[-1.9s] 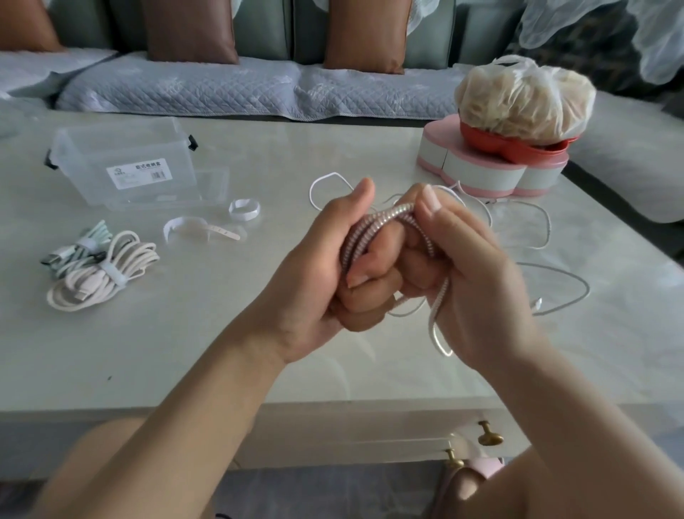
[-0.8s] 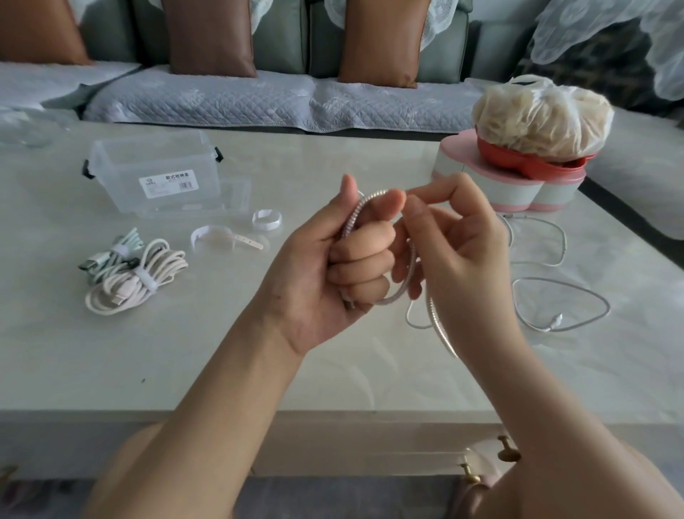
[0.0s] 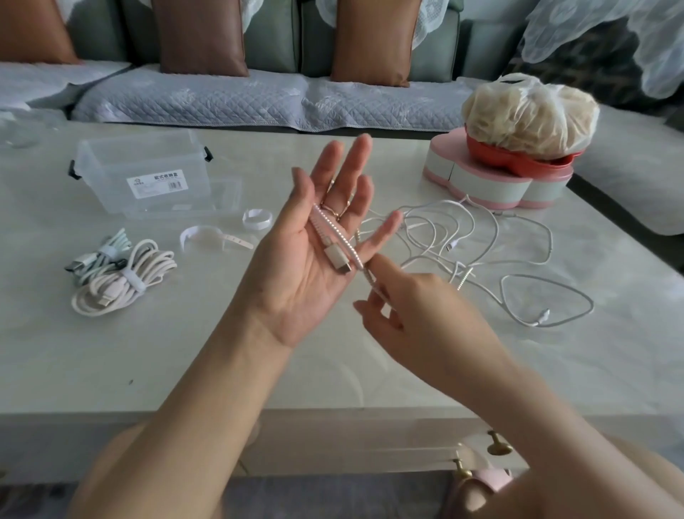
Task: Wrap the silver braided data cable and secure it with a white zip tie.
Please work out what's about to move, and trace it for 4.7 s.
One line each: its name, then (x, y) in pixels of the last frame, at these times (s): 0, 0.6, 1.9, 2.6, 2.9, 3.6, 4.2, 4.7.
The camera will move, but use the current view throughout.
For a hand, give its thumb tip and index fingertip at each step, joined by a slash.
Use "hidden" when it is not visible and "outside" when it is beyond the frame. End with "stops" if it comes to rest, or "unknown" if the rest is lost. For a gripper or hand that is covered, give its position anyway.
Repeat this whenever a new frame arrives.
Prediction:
silver braided data cable: (338, 235) (335, 233) (391, 274) (370, 313) (369, 300) (364, 275) (391, 264) (389, 264)
left hand: (314, 168)/(353, 151) (312, 156)/(360, 132) (402, 247)/(438, 273) (412, 263)/(470, 293) (401, 254)/(465, 294) (394, 221)/(468, 259) (361, 198)/(381, 235) (365, 201)/(370, 237)
right hand: (357, 305)/(359, 286) (399, 304)/(351, 281) (415, 256)/(408, 239) (433, 259)/(410, 254) (435, 260)/(423, 262) (417, 248)/(399, 229) (382, 252)/(361, 208) (381, 245)/(357, 206)

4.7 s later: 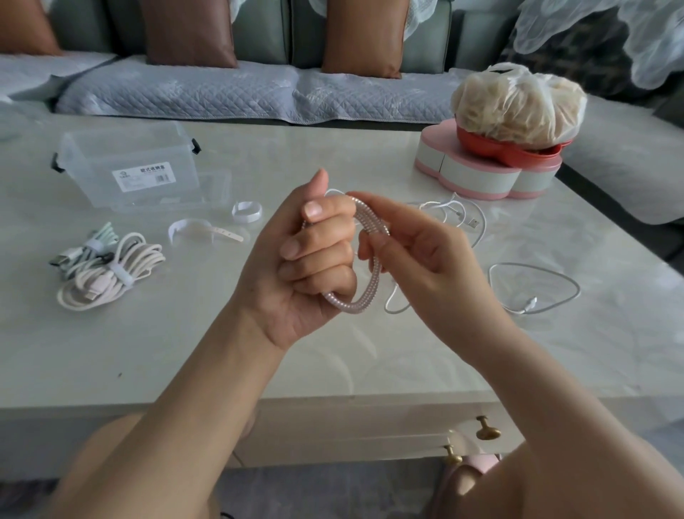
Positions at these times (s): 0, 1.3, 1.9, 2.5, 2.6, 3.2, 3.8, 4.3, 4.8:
silver braided data cable: (374, 251) (298, 228) (316, 230) (330, 234) (327, 234) (298, 231) (312, 238) (320, 261) (294, 232)
left hand: (350, 189)/(353, 224) (272, 164)/(304, 140) (307, 163)/(320, 129) (309, 168)/(347, 143) (297, 168)/(344, 149) unknown
right hand: (367, 233)/(342, 195) (403, 276)/(361, 251) (372, 289)/(348, 274) (354, 263)/(360, 266) (343, 270)/(354, 269) (302, 294)/(331, 236) (324, 276)/(326, 274) (332, 279)/(340, 274) (374, 304)/(341, 277)

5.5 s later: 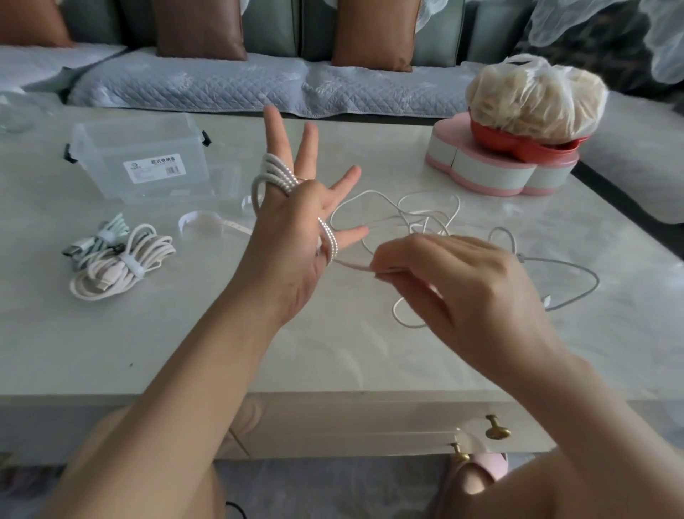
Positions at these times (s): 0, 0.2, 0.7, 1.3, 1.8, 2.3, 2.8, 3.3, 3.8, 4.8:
silver braided data cable: (321, 225) (332, 203) (371, 250) (383, 273) (360, 250) (325, 243) (336, 248) (334, 231) (354, 248) (380, 244)
left hand: (328, 197)/(276, 86) (371, 218)/(336, 110) (417, 258)/(421, 193) (417, 267)/(479, 288) (345, 178)/(411, 163) (323, 170)/(343, 141) (332, 185)/(353, 153) (299, 161)/(326, 131) (349, 170)/(395, 156) (391, 192)/(398, 262)
right hand: (389, 254)/(385, 259) (386, 258)/(406, 255) (435, 240)/(427, 219) (431, 244)/(405, 237) (423, 222)/(399, 204) (438, 213)/(434, 213) (482, 206)/(463, 199) (429, 286)/(411, 266) (411, 326)/(389, 265) (376, 251)/(396, 258)

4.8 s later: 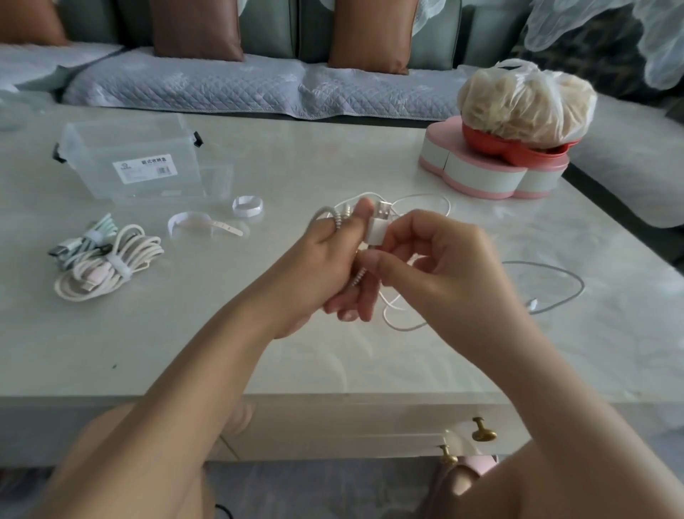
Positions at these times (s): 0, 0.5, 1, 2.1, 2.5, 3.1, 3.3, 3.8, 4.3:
silver braided data cable: (363, 246) (374, 287) (393, 303) (396, 315) (398, 311) (385, 307) (397, 310) (407, 320) (410, 313)
left hand: (374, 194)/(383, 265) (379, 197)/(417, 328) (386, 186)/(371, 276) (408, 218)/(399, 266) (411, 208)/(403, 271) (375, 223)/(386, 273) (383, 215)/(404, 255) (432, 392)/(410, 224) (405, 326)/(395, 282)
right hand: (358, 254)/(378, 261) (381, 246)/(374, 271) (372, 223)/(379, 273) (412, 201)/(418, 227) (439, 221)/(433, 235) (403, 222)/(393, 271) (415, 213)/(414, 266) (407, 221)/(423, 274) (398, 242)/(405, 297)

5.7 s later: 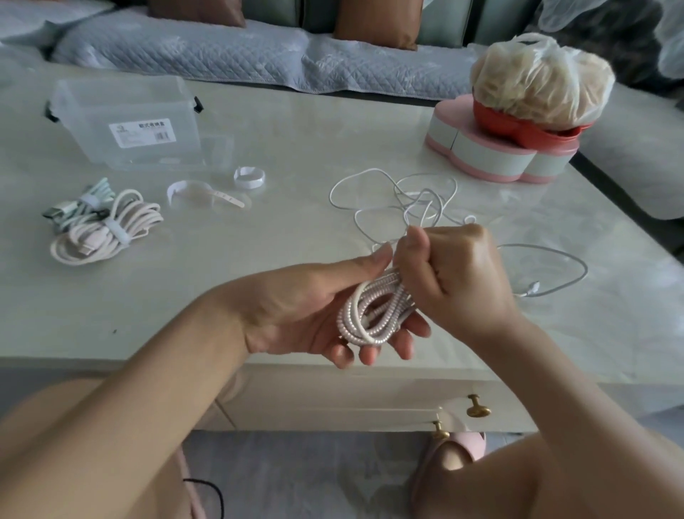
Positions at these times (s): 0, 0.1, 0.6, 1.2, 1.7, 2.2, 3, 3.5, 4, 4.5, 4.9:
silver braided data cable: (376, 305) (377, 304) (376, 296) (335, 240) (344, 254) (334, 262) (309, 313) (197, 240) (170, 207) (212, 192) (268, 213)
white cable tie strap: (249, 178) (249, 178) (249, 178) (249, 178) (249, 178) (249, 178) (249, 178) (249, 178) (265, 178) (280, 189) (309, 257)
left hand: (399, 251)/(425, 338) (410, 257)/(435, 339) (409, 252)/(403, 291) (341, 246)/(322, 265) (339, 230)/(322, 282) (352, 259)/(333, 299) (329, 306)/(324, 338) (217, 222)/(214, 257) (189, 195)/(187, 220) (223, 188)/(241, 205) (276, 206)/(302, 214)
right hand: (410, 220)/(420, 275) (416, 217)/(417, 271) (406, 188)/(402, 241) (329, 194)/(336, 226) (319, 218)/(352, 239) (323, 229)/(337, 244) (301, 255)/(306, 275) (277, 195)/(259, 192) (278, 188)/(276, 182) (293, 209)/(298, 207) (308, 256)/(310, 250)

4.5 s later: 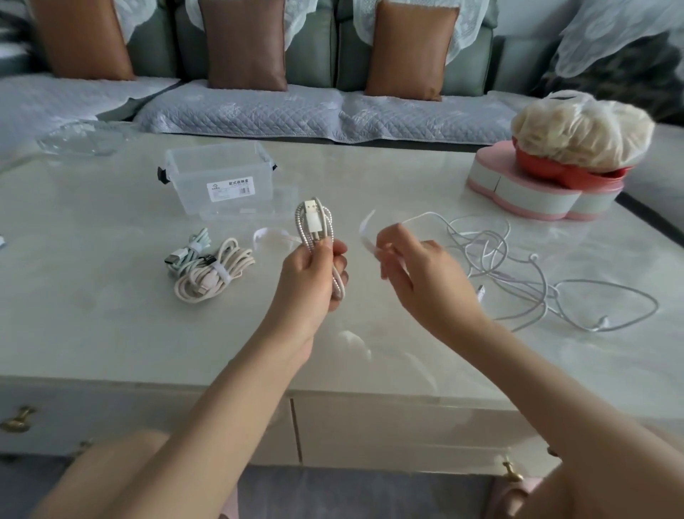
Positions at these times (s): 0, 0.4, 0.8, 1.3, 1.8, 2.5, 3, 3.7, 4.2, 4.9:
silver braided data cable: (320, 241) (364, 257) (383, 274) (389, 282) (377, 274) (383, 304) (381, 320) (388, 308) (392, 304) (396, 294)
white cable tie strap: (368, 235) (394, 294) (401, 282) (408, 285) (392, 282) (393, 288) (389, 293) (391, 282) stops
left hand: (326, 237)/(345, 251) (370, 251)/(393, 257) (391, 269)/(396, 241) (398, 274)/(396, 273) (385, 270)/(377, 276) (407, 287)/(390, 302) (393, 302)/(390, 314) (397, 292)/(415, 298) (397, 300)/(392, 283) (393, 267)/(380, 286)
right hand: (381, 253)/(384, 250) (394, 293)/(396, 288) (400, 273)/(394, 273) (399, 285)/(394, 270) (398, 286)/(414, 286) (390, 292)/(387, 291) (386, 297)/(386, 294) (403, 284)/(398, 286) (399, 282)/(400, 284) (389, 290)/(402, 288)

